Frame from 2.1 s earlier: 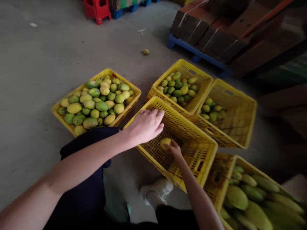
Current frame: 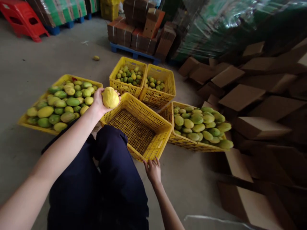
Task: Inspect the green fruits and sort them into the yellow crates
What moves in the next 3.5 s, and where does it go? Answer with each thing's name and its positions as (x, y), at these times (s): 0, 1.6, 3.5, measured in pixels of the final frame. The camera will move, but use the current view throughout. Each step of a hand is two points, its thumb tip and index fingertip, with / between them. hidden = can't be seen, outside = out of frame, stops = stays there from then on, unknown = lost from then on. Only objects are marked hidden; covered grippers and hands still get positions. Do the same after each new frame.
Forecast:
large yellow fruit: (110, 98) (26, 136) (18, 104)
empty yellow crate: (136, 127) (145, 134) hidden
left hand: (106, 90)/(115, 88) (14, 126)/(35, 118) (6, 91)/(22, 91)
right hand: (145, 160)/(146, 167) (122, 145)/(125, 146) (157, 118)/(158, 119)

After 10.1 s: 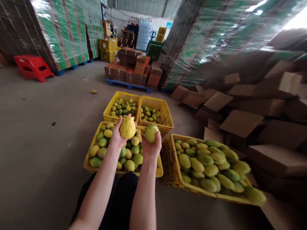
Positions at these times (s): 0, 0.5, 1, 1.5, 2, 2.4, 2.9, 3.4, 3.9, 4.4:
large yellow fruit: (128, 128) (115, 133) (120, 131) (124, 133) (137, 134) (135, 143) (137, 140) (141, 133) (142, 137) (144, 153)
green fruit: (152, 134) (133, 131) (139, 135) (130, 133) (121, 131) (121, 136) (120, 135) (121, 128) (119, 131) (118, 142)
left hand: (121, 116)/(128, 116) (110, 119)/(117, 120) (116, 122)/(123, 122) (118, 121)/(124, 119) (117, 124)/(122, 124) (114, 121)/(119, 128) (113, 122)/(119, 124) (115, 124)/(121, 121) (111, 120)/(118, 119) (113, 123)/(114, 134)
right hand: (156, 131)/(152, 129) (136, 135)/(137, 125) (147, 129)/(138, 130) (132, 129)/(129, 122) (130, 133)/(141, 125) (146, 134)/(137, 133) (149, 132)/(140, 131) (147, 132)/(142, 128) (155, 130)/(141, 127) (155, 142)/(143, 143)

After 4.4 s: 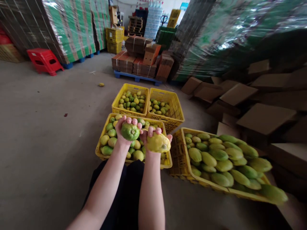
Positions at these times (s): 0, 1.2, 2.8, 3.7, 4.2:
large yellow fruit: (158, 143) (167, 137) hidden hidden hidden
green fruit: (130, 132) (131, 99) hidden hidden hidden
left hand: (125, 113)/(127, 123) (122, 94)/(126, 96) (23, 164)/(30, 161) (24, 150)/(32, 147) (99, 142)/(98, 142)
right hand: (169, 132)/(156, 134) (173, 136)/(172, 131) outside outside/(217, 228) (171, 153)/(174, 151)

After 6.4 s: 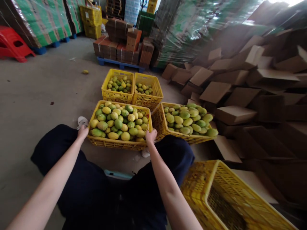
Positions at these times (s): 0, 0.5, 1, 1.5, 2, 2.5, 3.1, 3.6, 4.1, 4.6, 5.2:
large green fruit: hidden (119, 125) (119, 125) (119, 127) (134, 125) (137, 121) (136, 107) (136, 105) (135, 103) (132, 104) (135, 101)
pale yellow-green fruit: hidden hidden hidden hidden (119, 112) (116, 117) (122, 102) (124, 101) stops
left hand: (89, 126)/(90, 124) (103, 121)/(104, 118) (119, 115)/(119, 114) (119, 115)/(118, 112) (121, 113)/(116, 110) (118, 120)/(115, 115) (124, 106)/(120, 100) (126, 102)/(125, 99) (127, 106)/(123, 97) unknown
right hand: (144, 128)/(145, 126) (141, 118)/(139, 117) (124, 124)/(124, 121) (118, 128)/(121, 123) (134, 125)/(137, 123) (135, 121)/(139, 118) (134, 106)/(137, 103) (134, 104)/(136, 102) (132, 103)/(137, 97) (132, 102)/(135, 100) (132, 104)/(140, 97)

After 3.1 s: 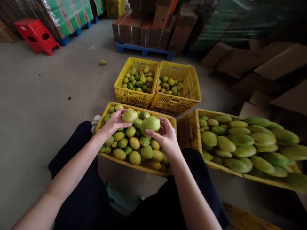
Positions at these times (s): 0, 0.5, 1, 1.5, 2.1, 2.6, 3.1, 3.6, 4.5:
large green fruit: (150, 125) (150, 123) (148, 122) (143, 123) (150, 118) (149, 117) (147, 119) (144, 120) (149, 118)
left hand: (131, 124)/(129, 111) (132, 123)/(135, 112) (133, 129)/(132, 110) unknown
right hand: (146, 128)/(153, 120) (146, 128)/(152, 119) (142, 127)/(154, 115) (142, 125)/(149, 117) (142, 127)/(159, 113) (146, 128)/(154, 113) (142, 119)/(145, 118) (144, 113)/(141, 115) (139, 123)/(150, 111)

